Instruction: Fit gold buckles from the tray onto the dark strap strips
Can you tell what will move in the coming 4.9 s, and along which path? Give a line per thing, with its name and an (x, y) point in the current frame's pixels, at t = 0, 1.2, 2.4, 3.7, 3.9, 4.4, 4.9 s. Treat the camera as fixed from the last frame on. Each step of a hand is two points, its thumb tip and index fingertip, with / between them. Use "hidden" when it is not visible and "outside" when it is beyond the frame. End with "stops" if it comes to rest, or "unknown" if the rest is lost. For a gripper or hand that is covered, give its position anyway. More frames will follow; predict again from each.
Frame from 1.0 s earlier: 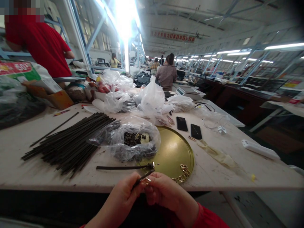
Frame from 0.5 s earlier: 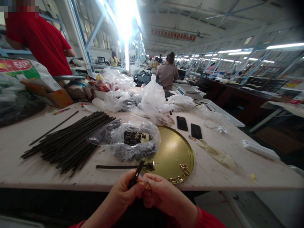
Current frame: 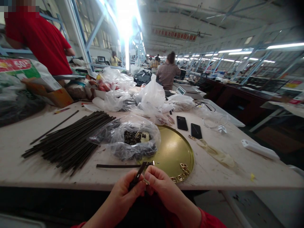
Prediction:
dark strap strip: (137, 177) (137, 179) (137, 182) (134, 178) (133, 178) (133, 180) (134, 184)
gold buckle: (146, 182) (143, 184) hidden (142, 178) (142, 177) (141, 178) (145, 190)
left hand: (147, 182)/(145, 188) (144, 179)/(144, 187) (141, 183)/(144, 187) (142, 178)/(141, 185) (142, 179)/(141, 186) (141, 179)/(141, 185) (145, 186)/(141, 198)
right hand: (145, 174)/(147, 185) (146, 179)/(147, 181) (142, 179)/(143, 184) (144, 175)/(145, 176) (143, 176)/(143, 176) (143, 177)/(143, 179) (147, 181)/(147, 186)

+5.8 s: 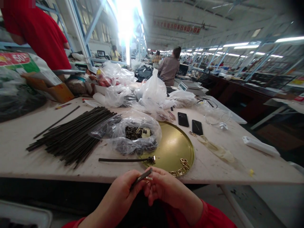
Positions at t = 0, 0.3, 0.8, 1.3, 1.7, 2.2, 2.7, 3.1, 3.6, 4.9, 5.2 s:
dark strap strip: (138, 181) (133, 175) (134, 175) (135, 175) (136, 175) (136, 177) (137, 179) (137, 179) (135, 176) (139, 176) (137, 179)
gold buckle: (148, 181) (145, 177) (145, 174) (145, 176) (144, 177) (144, 181) (143, 180) (143, 180) (143, 180) (148, 167) (146, 173)
left hand: (145, 182)/(145, 190) (143, 176)/(145, 177) (145, 174)/(143, 179) (144, 174)/(143, 179) (144, 176)/(142, 181) (143, 177)/(140, 184) (143, 180)/(140, 185) (143, 179)/(140, 185) (142, 176)/(139, 182) (144, 179)/(141, 190) (144, 181)/(142, 190)
right hand: (147, 173)/(145, 178) (146, 172)/(147, 170) (145, 175)/(143, 168) (143, 176)/(145, 171) (145, 175)/(146, 176) (147, 179)/(145, 180) (145, 177)/(145, 181) (144, 177)/(145, 181) (145, 179)/(144, 180) (149, 169)/(151, 165) (147, 171)/(148, 168)

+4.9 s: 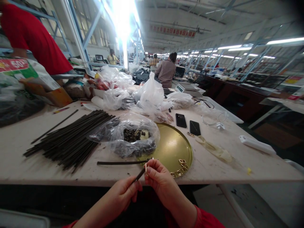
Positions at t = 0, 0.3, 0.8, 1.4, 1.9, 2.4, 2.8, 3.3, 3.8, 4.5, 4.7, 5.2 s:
dark strap strip: (137, 179) (136, 181) (135, 179) (134, 186) (135, 190) (136, 189) (138, 184) (135, 183) (135, 186) (134, 172) (130, 161) (131, 156)
gold buckle: (146, 169) (144, 175) (139, 180) (139, 184) (140, 189) (142, 187) (141, 182) (137, 181) (136, 181) (137, 171) (134, 159) hidden
left hand: (142, 181)/(139, 192) (142, 183)/(140, 192) (141, 181)/(140, 188) (139, 184)/(136, 194) (142, 190)/(139, 198) (141, 191)/(141, 199) (141, 184)/(141, 193) (138, 182)/(137, 193) (137, 188)/(138, 193) (135, 171)/(140, 171) (131, 158)/(136, 164) (132, 154)/(135, 161)
right hand: (147, 171)/(149, 167) (145, 173)/(146, 170) (141, 174)/(141, 178) (143, 188)/(138, 185) (143, 196)/(143, 197) (149, 192)/(147, 194) (147, 183)/(143, 179) (140, 188)/(134, 180) (141, 187)/(135, 186) (139, 170)/(138, 161) (143, 138)/(141, 138) (138, 137)/(137, 137)

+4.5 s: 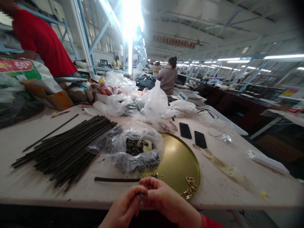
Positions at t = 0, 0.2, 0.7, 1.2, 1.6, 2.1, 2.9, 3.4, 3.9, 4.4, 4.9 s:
dark strap strip: (139, 197) (134, 181) (135, 174) (134, 173) (137, 181) (135, 187) (139, 203) (145, 216) (145, 227) outside outside
gold buckle: (143, 196) (139, 179) hidden hidden hidden hidden (151, 196) (160, 201) (157, 216) outside outside
small dark keeper loop: hidden hidden hidden (139, 169) (143, 178) (139, 186) (145, 200) (150, 212) hidden hidden hidden
left hand: (140, 197)/(146, 195) (136, 179)/(140, 185) (137, 172)/(139, 179) (136, 172)/(138, 178) (138, 181)/(141, 183) (136, 189)/(140, 176) (141, 202)/(140, 186) (150, 223)/(149, 209) outside/(145, 226) outside outside
right hand: (146, 195)/(143, 181) (148, 151)/(146, 150) (142, 149)/(140, 147) (139, 169)/(144, 167) (144, 179)/(145, 181) (142, 187)/(140, 186) (146, 199)/(142, 194) (152, 202)/(153, 203) (148, 219)/(149, 222) outside outside

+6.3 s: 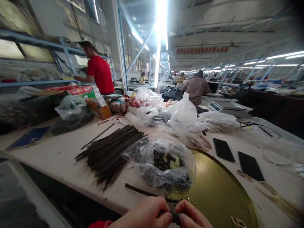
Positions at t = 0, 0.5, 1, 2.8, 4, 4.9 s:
dark strap strip: (173, 217) (171, 221) (171, 227) hidden (153, 187) (153, 187)
gold buckle: hidden hidden outside hidden (189, 197) (189, 197)
small dark keeper loop: hidden (177, 221) outside hidden hidden hidden
dark strap strip: hidden hidden hidden hidden (161, 181) (178, 217)
small dark keeper loop: hidden hidden hidden hidden (172, 161) (185, 219)
left hand: (168, 215)/(169, 223) (171, 219)/outside outside (126, 142)/(126, 138) (164, 184)/(165, 185) (182, 226)/(180, 227)

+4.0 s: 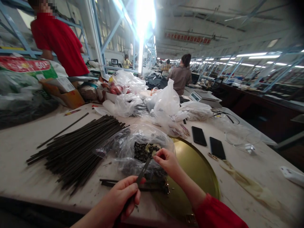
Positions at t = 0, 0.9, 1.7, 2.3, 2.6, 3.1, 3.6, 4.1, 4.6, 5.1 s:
dark strap strip: (139, 180) (156, 216) (162, 215) (158, 220) (154, 218) (152, 213) (151, 215) outside outside (157, 225)
small dark keeper loop: (153, 154) (163, 218) hidden hidden hidden hidden hidden hidden hidden hidden
gold buckle: hidden hidden hidden (174, 227) (169, 220) (165, 209) (171, 207) (162, 226) (161, 224) (159, 226)
left hand: (142, 184)/(144, 183) (160, 226)/(158, 225) (165, 220)/outside outside (171, 227)/outside (164, 212)/(157, 224) (155, 223)/outside outside outside (158, 222)/outside
right hand: (155, 156)/(156, 158) (167, 221)/(168, 199) (207, 190)/(205, 192) (179, 227)/(173, 211) outside/(168, 227) (167, 214)/(166, 206) (176, 210)/(171, 197) outside/(165, 210) (167, 223)/(164, 220) outside/(163, 224)

